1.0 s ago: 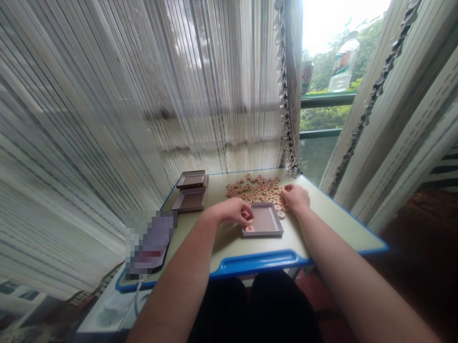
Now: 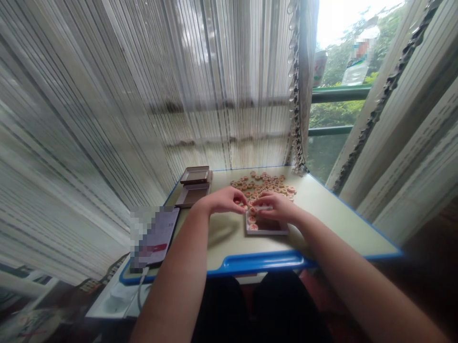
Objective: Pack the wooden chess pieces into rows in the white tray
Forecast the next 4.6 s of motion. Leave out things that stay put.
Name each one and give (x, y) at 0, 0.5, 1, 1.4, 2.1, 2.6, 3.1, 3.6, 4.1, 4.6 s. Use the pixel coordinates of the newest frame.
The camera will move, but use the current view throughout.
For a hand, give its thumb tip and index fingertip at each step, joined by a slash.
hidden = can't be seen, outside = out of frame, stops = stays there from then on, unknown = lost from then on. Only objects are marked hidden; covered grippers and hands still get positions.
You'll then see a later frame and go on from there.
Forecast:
left hand: (246, 214)/(248, 208) (246, 215)/(248, 209) (246, 216)/(248, 210) (249, 218)/(251, 211) (251, 223)/(255, 218) (253, 223)/(254, 218) (252, 223)/(254, 218) (251, 203)/(254, 202) (238, 192)/(245, 190) (241, 195)/(246, 194)
right hand: (259, 212)/(252, 207) (253, 213)/(252, 212) (253, 214)/(252, 210) (252, 214)/(253, 211) (259, 202)/(257, 199) (260, 204)/(259, 203) (260, 202)/(260, 203) (265, 197)/(262, 197) (266, 196)/(261, 195) (255, 193)/(251, 193)

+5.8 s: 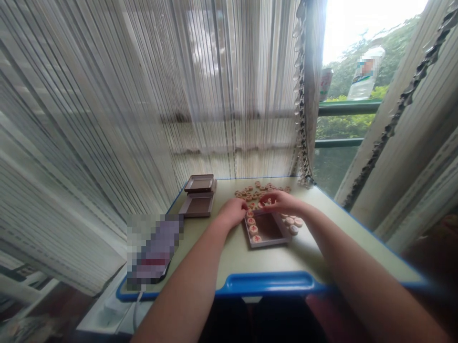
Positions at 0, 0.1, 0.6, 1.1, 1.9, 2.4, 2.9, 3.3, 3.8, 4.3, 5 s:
round wooden chess piece with red character: (263, 205) (260, 216) (258, 221) (252, 233) (250, 236) (249, 237) (248, 236) (251, 239) stops
right hand: (263, 208)/(260, 204) (264, 217)/(261, 213) (264, 225)/(265, 226) (258, 236)/(258, 233) (251, 243)/(251, 239) (252, 244)/(252, 239) (252, 239)/(252, 238) (261, 218)/(257, 219) (262, 208)/(259, 209) (272, 199)/(268, 198) (270, 203)/(268, 201)

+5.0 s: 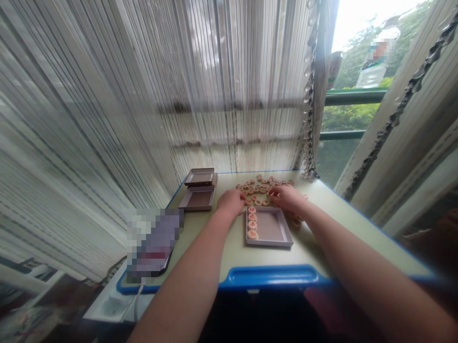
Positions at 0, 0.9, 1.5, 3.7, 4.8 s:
left hand: (243, 201)/(246, 200) (231, 197)/(237, 195) (237, 199)/(244, 196) (246, 195)/(252, 192) (252, 197)/(253, 205)
right hand: (271, 197)/(269, 195) (285, 190)/(287, 179) (290, 190)/(285, 184) (296, 210)/(297, 205) (300, 207)/(296, 206)

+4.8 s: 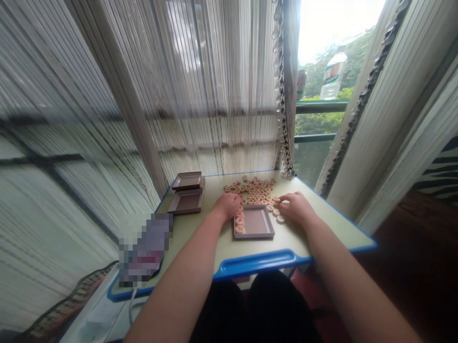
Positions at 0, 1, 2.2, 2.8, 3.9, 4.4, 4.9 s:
round wooden chess piece with red character: (277, 200) (249, 216) stops
left hand: (239, 197)/(240, 204) (241, 200)/(240, 208) (239, 198)/(234, 203) (239, 198)/(234, 202) (240, 200)/(236, 207) (230, 191)/(232, 185) (237, 197)/(240, 195)
right hand: (281, 202)/(278, 202) (250, 219)/(250, 218) (250, 215)/(249, 216) (252, 217)/(252, 219) (273, 198)/(269, 197) (281, 198)/(280, 196) (277, 199)/(275, 198)

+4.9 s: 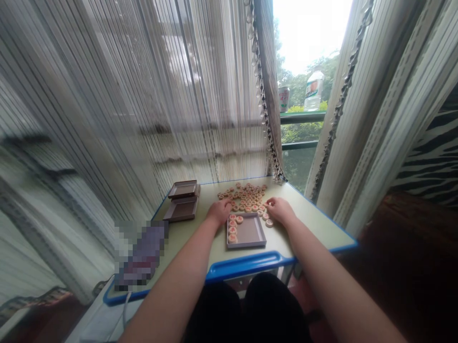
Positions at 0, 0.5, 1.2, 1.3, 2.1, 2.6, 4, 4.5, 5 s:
left hand: (229, 205)/(232, 203) (226, 207)/(230, 204) (226, 206)/(231, 204) (226, 207)/(230, 205) (223, 206)/(225, 203) (220, 208)/(224, 206) (222, 206)/(224, 199) (226, 207)/(229, 205) (227, 208)/(231, 210)

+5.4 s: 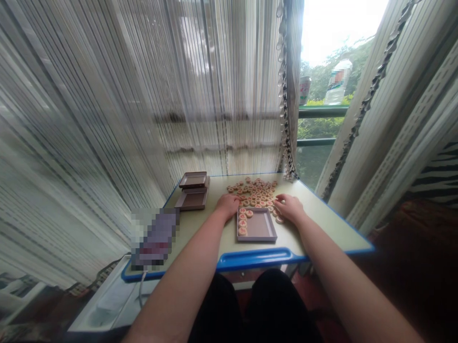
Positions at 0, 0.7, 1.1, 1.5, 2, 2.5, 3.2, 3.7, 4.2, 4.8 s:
left hand: (238, 200)/(242, 201) (245, 196)/(243, 204) (240, 192)/(239, 184) (255, 199)/(251, 188) (259, 202)/(258, 194) (228, 192)/(231, 187) (242, 177)/(246, 176) (239, 183)/(242, 182) (240, 181)/(241, 185) (241, 179)/(239, 186)
right hand: (276, 201)/(277, 199) (276, 201)/(277, 196) (279, 198)/(280, 193) (261, 201)/(260, 195) (259, 202)/(257, 199) (265, 193)/(264, 191) (276, 190)/(275, 191) stops

